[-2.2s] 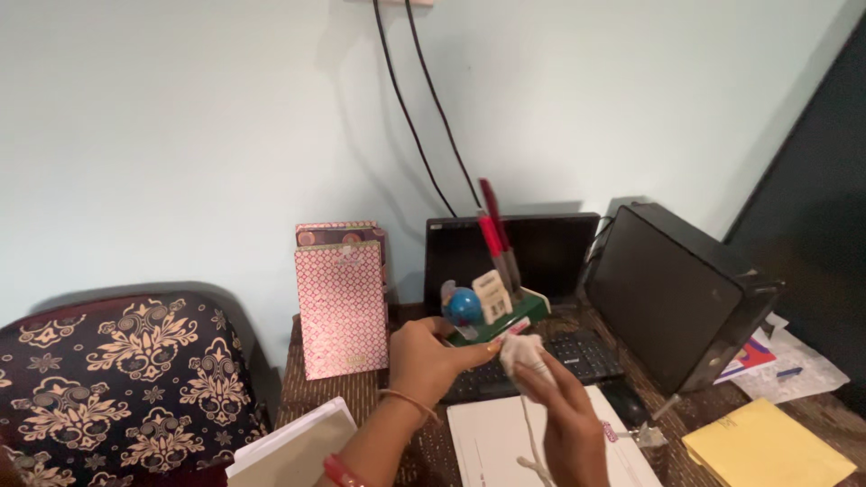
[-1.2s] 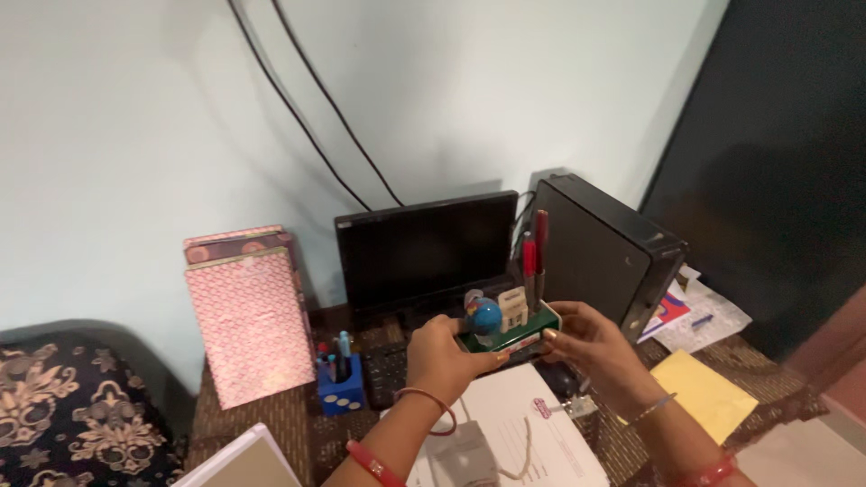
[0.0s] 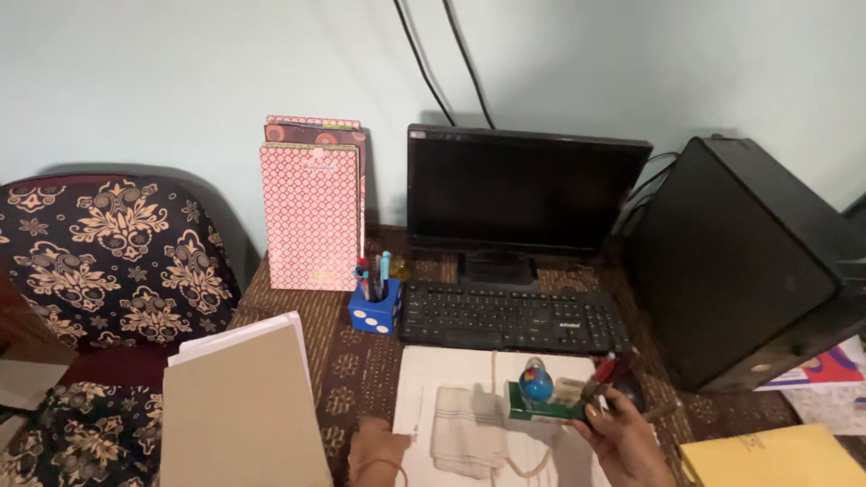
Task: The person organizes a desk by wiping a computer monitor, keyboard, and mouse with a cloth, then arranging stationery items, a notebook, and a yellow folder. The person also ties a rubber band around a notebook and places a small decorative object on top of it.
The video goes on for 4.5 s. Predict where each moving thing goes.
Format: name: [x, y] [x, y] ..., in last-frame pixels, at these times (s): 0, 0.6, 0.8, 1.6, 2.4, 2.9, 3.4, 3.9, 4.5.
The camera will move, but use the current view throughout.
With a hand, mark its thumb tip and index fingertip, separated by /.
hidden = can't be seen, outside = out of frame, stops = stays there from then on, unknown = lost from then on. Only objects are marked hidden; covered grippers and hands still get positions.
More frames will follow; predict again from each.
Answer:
green pen stand with blue globe: [552, 403] [547, 436] [551, 443] [562, 425] [568, 339] [641, 348] [683, 373] [681, 374] [666, 381]
white file folder tied with string: [494, 422] [494, 438] [481, 446] [469, 417] stops
black computer mouse: [626, 388] [626, 388] [626, 388] [626, 388] [615, 379] [602, 386] stops
left hand: [408, 437]/[384, 424] [412, 444]/[387, 433] [393, 455]/[366, 437] [548, 448]/[534, 391] [550, 366]/[525, 329] [612, 372]/[596, 332] [654, 393]/[637, 349] [643, 393]/[627, 340] [530, 439]/[501, 376]
right hand: [595, 410]/[594, 389] [599, 450]/[604, 427] [604, 455]/[610, 433] [600, 429]/[600, 418] [613, 399]/[620, 369] [675, 409]/[677, 397] [693, 431]/[707, 409] [690, 424]/[708, 404] [669, 404]/[698, 371]

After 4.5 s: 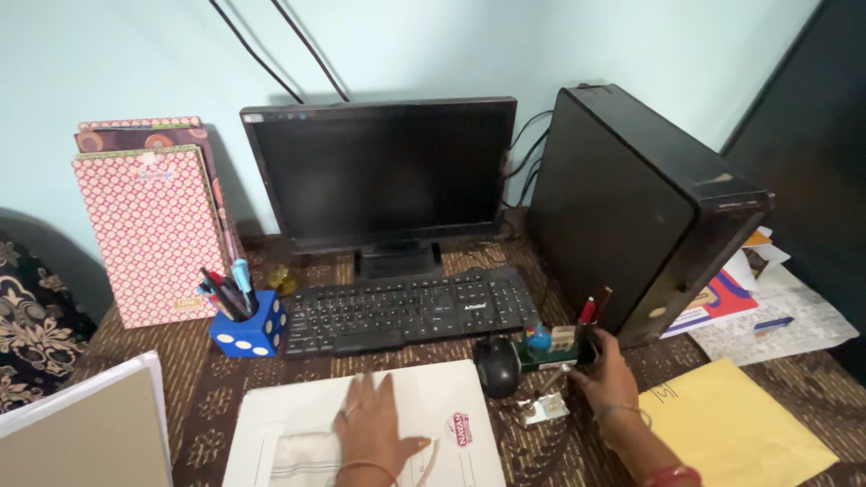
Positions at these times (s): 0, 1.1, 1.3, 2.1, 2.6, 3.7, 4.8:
folded off-white cloth: [304, 460] [304, 460] [304, 460] [304, 460] [304, 460] [293, 447] [346, 439]
white file folder tied with string: [365, 433] [365, 433] [365, 433] [365, 433] [376, 465] [368, 427] [368, 427]
small silver pen stand: [544, 409] [544, 409] [536, 405] [521, 416] stops
blue dice pen holder: [249, 326] [249, 326] [249, 326] [249, 326] [249, 326] [249, 326] [179, 333]
notepad with brown cardboard back: [88, 433] [88, 433] [88, 433] [88, 433] [88, 433] outside [138, 459]
left hand: [425, 441]/[388, 378] [416, 446]/[374, 376] [416, 446]/[374, 376] [417, 441]/[380, 376] outside/[241, 460] [200, 477]/[192, 457] [124, 459]/[132, 421]
right hand: [573, 372]/[594, 332] [593, 374]/[606, 345] [547, 411]/[575, 378] [505, 431]/[566, 394] [463, 477]/[485, 441] [323, 477]/[312, 445] [235, 358]/[287, 317]

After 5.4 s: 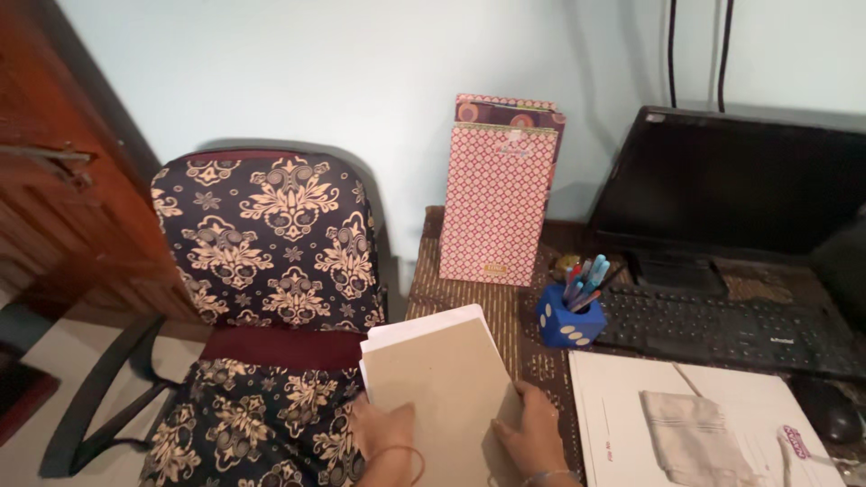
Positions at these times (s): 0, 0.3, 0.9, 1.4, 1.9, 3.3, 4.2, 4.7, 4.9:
notepad with brown cardboard back: [440, 402] [449, 405] [474, 394] [474, 387] [494, 379] [456, 400] [468, 390] [470, 415] [468, 419]
left hand: [410, 404]/[373, 389] [409, 399]/[389, 385] [433, 388]/[417, 354] [438, 387]/[429, 376] [424, 358]/[428, 330] [366, 397]/[374, 380] [406, 433]/[402, 393] [408, 459]/[394, 412] [412, 468]/[389, 416]
right hand: [496, 424]/[518, 385] [503, 427]/[524, 393] [519, 428]/[543, 379] [507, 403]/[546, 358] [556, 401]/[567, 367] [548, 446]/[546, 417] [542, 466]/[541, 423] [551, 476]/[559, 440] [534, 482]/[551, 433]

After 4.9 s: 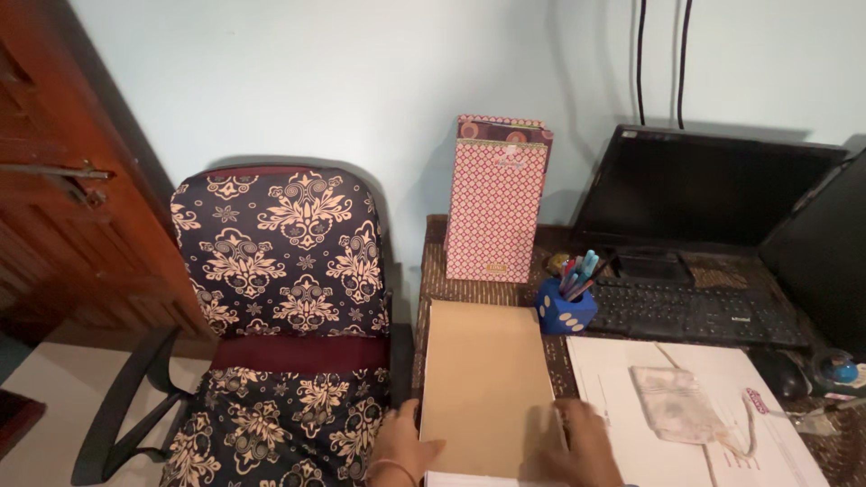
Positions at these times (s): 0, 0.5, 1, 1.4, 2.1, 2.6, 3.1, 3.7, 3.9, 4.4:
notepad with brown cardboard back: [487, 392] [489, 394] [489, 393] [492, 391] [491, 393] [490, 394] [488, 383] [491, 368] [490, 368] [496, 383]
left hand: [438, 441]/[413, 399] [438, 437]/[416, 420] [437, 399]/[432, 387] [451, 476]/[446, 423] [454, 469]/[444, 417] [444, 451]/[443, 438] [443, 349]/[453, 337] [455, 363]/[430, 337] [450, 406]/[417, 385] [453, 422]/[421, 418]
right hand: [543, 449]/[554, 404] [515, 483]/[497, 437] [543, 416]/[536, 408] [543, 405]/[541, 388] [541, 405]/[538, 385] [545, 390]/[541, 371] [538, 349]/[533, 341] [549, 337]/[543, 322] [545, 335]/[537, 315] [553, 343]/[545, 317]

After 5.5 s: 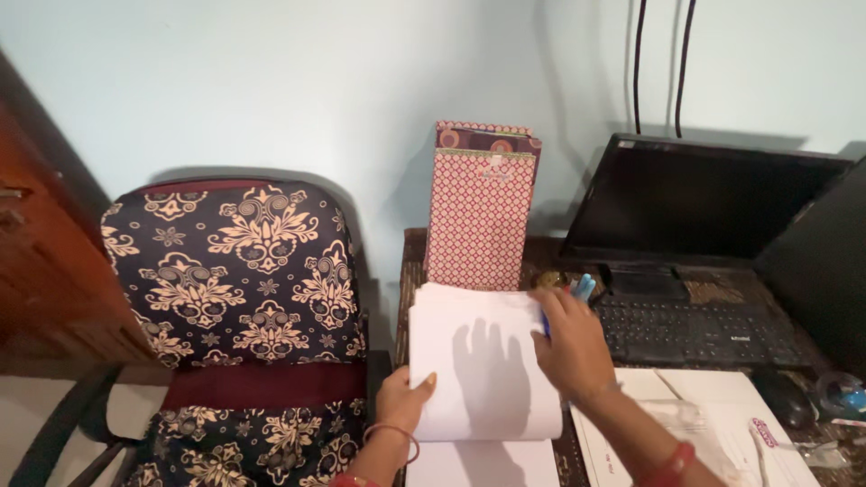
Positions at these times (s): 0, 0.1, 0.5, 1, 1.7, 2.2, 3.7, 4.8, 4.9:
folded off-white cloth: [681, 429] [681, 429] [681, 429] [681, 429] [681, 429] [685, 446] [682, 437] stops
notepad with brown cardboard back: [483, 399] [476, 402] [473, 400] [473, 396] [472, 408] [466, 402] [472, 375] [470, 391] [472, 392]
round yellow-green glass paperweight: [551, 281] [551, 281] [551, 281] [551, 281] hidden hidden [666, 263] [476, 344] [476, 343]
left hand: [434, 381]/[427, 382] [428, 376]/[421, 379] [433, 372]/[417, 370] [500, 429]/[479, 399] [482, 429]/[469, 406] [482, 425]/[464, 400] [486, 417]/[469, 393] [436, 384]/[407, 363] [436, 382]/[406, 368]
right hand: [533, 337]/[533, 296] [537, 359]/[539, 320] [507, 432]/[519, 381] [511, 436]/[519, 393] [735, 474]/[751, 453] [699, 445]/[698, 409] [683, 263]/[653, 243] [467, 364]/[486, 314] [469, 362]/[484, 320]

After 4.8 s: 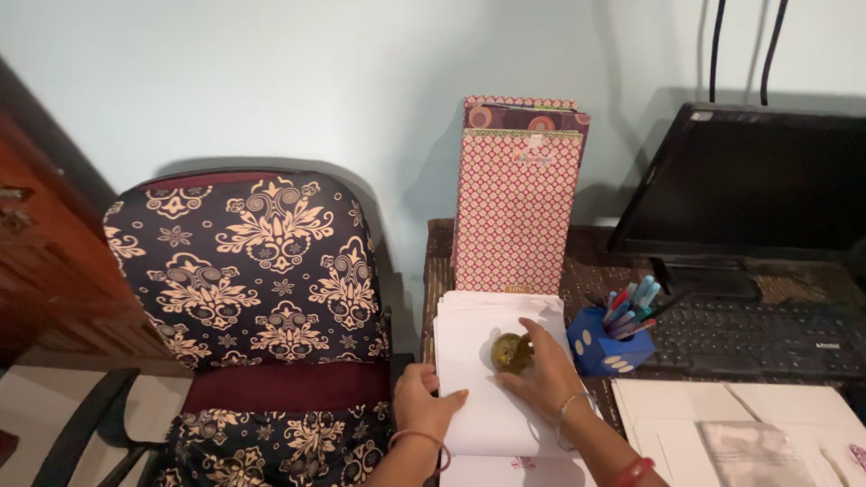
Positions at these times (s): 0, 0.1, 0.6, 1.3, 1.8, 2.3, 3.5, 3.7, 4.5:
notepad with brown cardboard back: [503, 403] [506, 403] [513, 416] [520, 439] [522, 451] [525, 464] [516, 426] [511, 395] [503, 360]
left hand: [465, 395]/[432, 370] [465, 391]/[431, 375] [485, 448]/[441, 370] [482, 443]/[424, 383] [483, 479]/[422, 390] outside/[437, 465] [450, 378]/[445, 361] [457, 348]/[441, 335] [462, 348]/[434, 345]
right hand: [500, 375]/[520, 318] [503, 372]/[518, 324] [594, 418]/[613, 393] [566, 437]/[598, 403] [586, 455]/[622, 415] outside/[627, 480] [565, 369]/[567, 339] [521, 363]/[513, 329] [507, 372]/[499, 332]

